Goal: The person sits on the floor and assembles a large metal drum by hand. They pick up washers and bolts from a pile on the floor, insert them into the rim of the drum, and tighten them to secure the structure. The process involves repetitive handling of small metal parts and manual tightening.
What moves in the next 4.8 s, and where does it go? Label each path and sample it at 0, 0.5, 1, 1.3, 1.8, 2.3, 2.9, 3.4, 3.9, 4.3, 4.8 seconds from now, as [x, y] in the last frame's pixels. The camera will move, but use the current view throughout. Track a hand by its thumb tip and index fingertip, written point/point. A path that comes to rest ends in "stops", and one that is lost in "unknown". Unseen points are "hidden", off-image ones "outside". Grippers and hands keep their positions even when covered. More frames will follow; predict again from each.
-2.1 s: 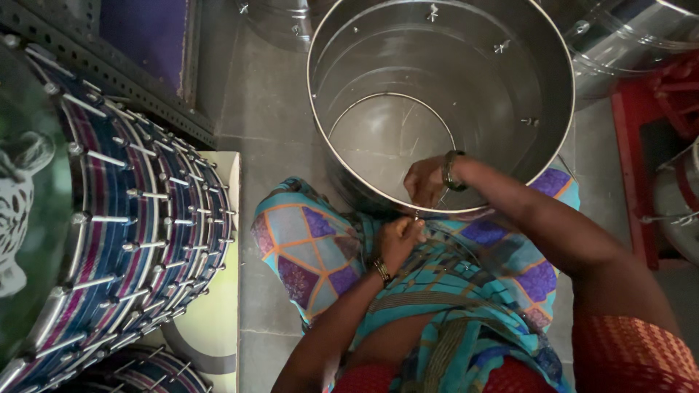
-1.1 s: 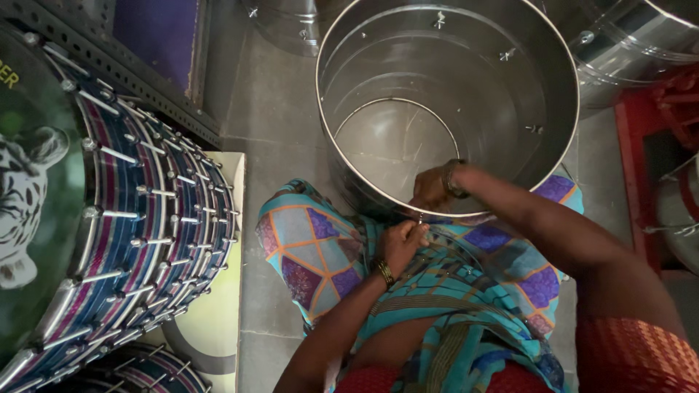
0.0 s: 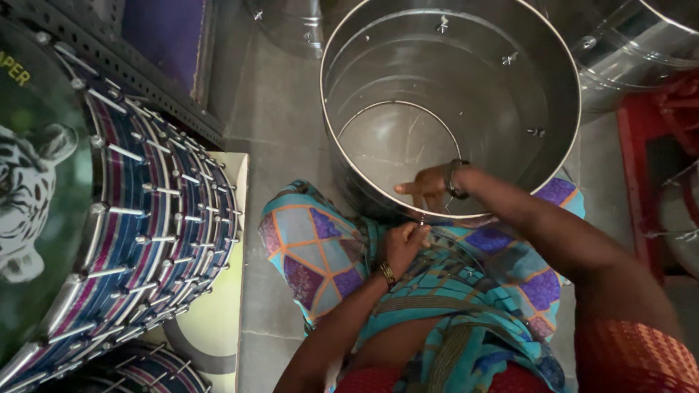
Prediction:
right hand: [398, 189]/[420, 211] [395, 189]/[412, 201] [395, 188]/[411, 198] [394, 185]/[413, 203] [429, 219]/[421, 218] [417, 214]/[422, 217] [427, 216]/[423, 216] [420, 214]/[420, 215] [424, 217]/[425, 220] [428, 214]/[435, 216] [431, 220]/[424, 217]

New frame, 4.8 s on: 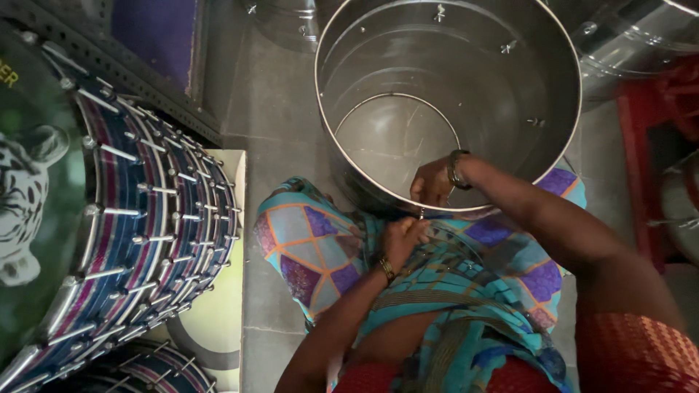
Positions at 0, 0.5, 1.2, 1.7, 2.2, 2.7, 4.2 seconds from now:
large steel drum shell: [447, 100] [447, 100] [447, 100] [456, 104] [424, 95] [428, 83] [442, 75]
steel eye bolt: [422, 215] [421, 216] [504, 112] stops
left hand: [425, 223]/[425, 229] [424, 225]/[426, 228] [406, 204]/[405, 214] [356, 98]/[337, 80] [323, 134]/[320, 102] [408, 174]/[392, 133] [491, 186]/[464, 178]
right hand: [431, 214]/[424, 211] [427, 214]/[422, 214] [438, 134]/[428, 122] [447, 187]/[451, 184] [471, 160]/[481, 170] [519, 120]/[566, 95] [510, 253]/[510, 245]

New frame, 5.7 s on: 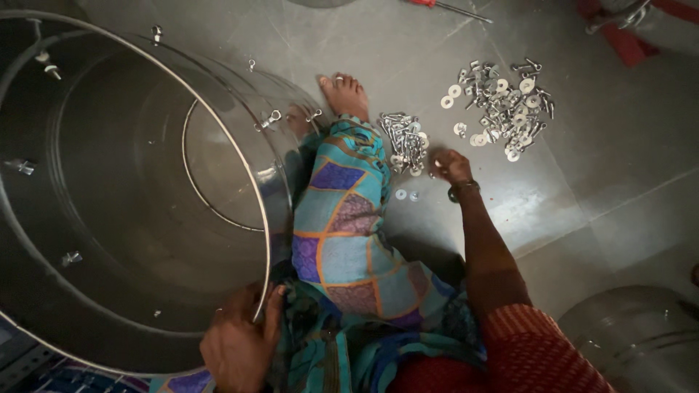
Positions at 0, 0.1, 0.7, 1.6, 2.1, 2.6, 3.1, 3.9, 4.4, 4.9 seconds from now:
large steel drum shell: [142, 191] [142, 190] [141, 187] [143, 191] [128, 199] [57, 258] outside stops
steel eye bolt: hidden hidden hidden hidden hidden hidden hidden [270, 340] [274, 346] [292, 291]
flat metal washer: [477, 140] [477, 140] [477, 140] [475, 142] [452, 135] [354, 229] hidden hidden hidden hidden
left hand: [280, 289]/[263, 291] [281, 289]/[262, 294] [283, 293]/[266, 289] [281, 291]/[260, 293] [276, 297]/[258, 300] [266, 330]/[252, 325] [277, 299]/[296, 296] [278, 317]/[282, 311] [283, 313]/[284, 310] [296, 281]/[297, 276]
right hand: [437, 153]/[435, 153] [435, 142]/[436, 139] [417, 129]/[419, 121] [463, 138]/[467, 140] [445, 132]/[452, 136] [381, 196]/[387, 193] [301, 310]/[296, 303] [306, 297]/[306, 285] [306, 303]/[306, 295] [318, 264]/[317, 257]

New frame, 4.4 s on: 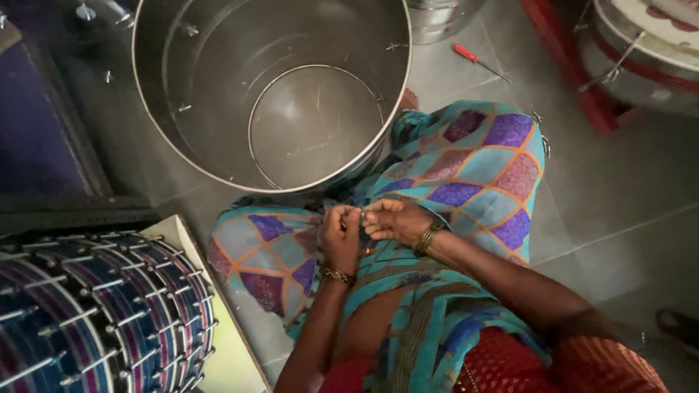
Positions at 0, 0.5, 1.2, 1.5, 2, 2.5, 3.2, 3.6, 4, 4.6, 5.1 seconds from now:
large steel drum shell: [275, 87] [275, 87] [275, 87] [275, 87] [275, 87] [275, 87] [284, 96] [292, 92] [313, 97] [307, 68] [307, 68]
steel eye bolt: [364, 216] [378, 184] [377, 144] [383, 142] [387, 152] [387, 152] [387, 152] [387, 152] [387, 152] [350, 198] [347, 195]
left hand: [356, 210]/[352, 214] [349, 210]/[348, 209] [349, 204]/[355, 210] [338, 197]/[356, 204] [335, 195]/[368, 191] [333, 197]/[341, 186] [320, 205]/[322, 186] [298, 212]/[305, 186] [285, 214]/[282, 194] [362, 196]/[371, 195] [365, 193]/[368, 198]
right hand: [371, 213]/[366, 214] [386, 186]/[382, 184] [380, 147]/[381, 145] [387, 155]/[389, 144] [367, 224]/[358, 212] [380, 173]/[377, 157] [405, 75]/[407, 66] [392, 96]/[396, 87] [359, 157]/[372, 150] [339, 139]/[336, 142] [344, 169]/[342, 171]

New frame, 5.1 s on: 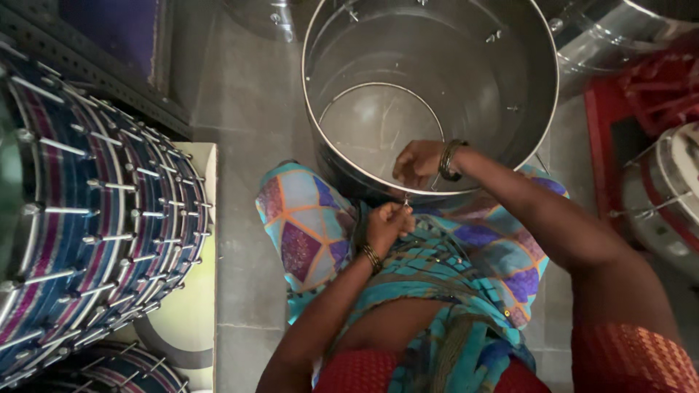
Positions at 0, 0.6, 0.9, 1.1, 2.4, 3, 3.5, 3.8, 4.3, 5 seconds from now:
right hand: [406, 180]/[402, 181] [400, 186]/[401, 185] [401, 188]/[400, 185] [405, 189]/[405, 183] [393, 187]/[403, 190] [397, 190]/[403, 190] [396, 189]/[403, 187] [400, 189]/[403, 190] [379, 169]/[391, 173] [377, 159]/[397, 170]

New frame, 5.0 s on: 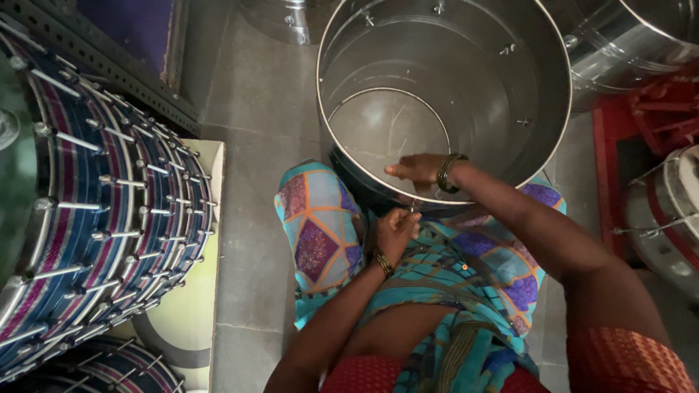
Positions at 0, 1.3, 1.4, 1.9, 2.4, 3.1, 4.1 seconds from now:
right hand: [386, 168]/[405, 179] [386, 174]/[402, 187] [388, 172]/[402, 185] [413, 205]/[402, 204] [409, 203]/[414, 201] [398, 204]/[411, 201] [408, 202]/[408, 203]

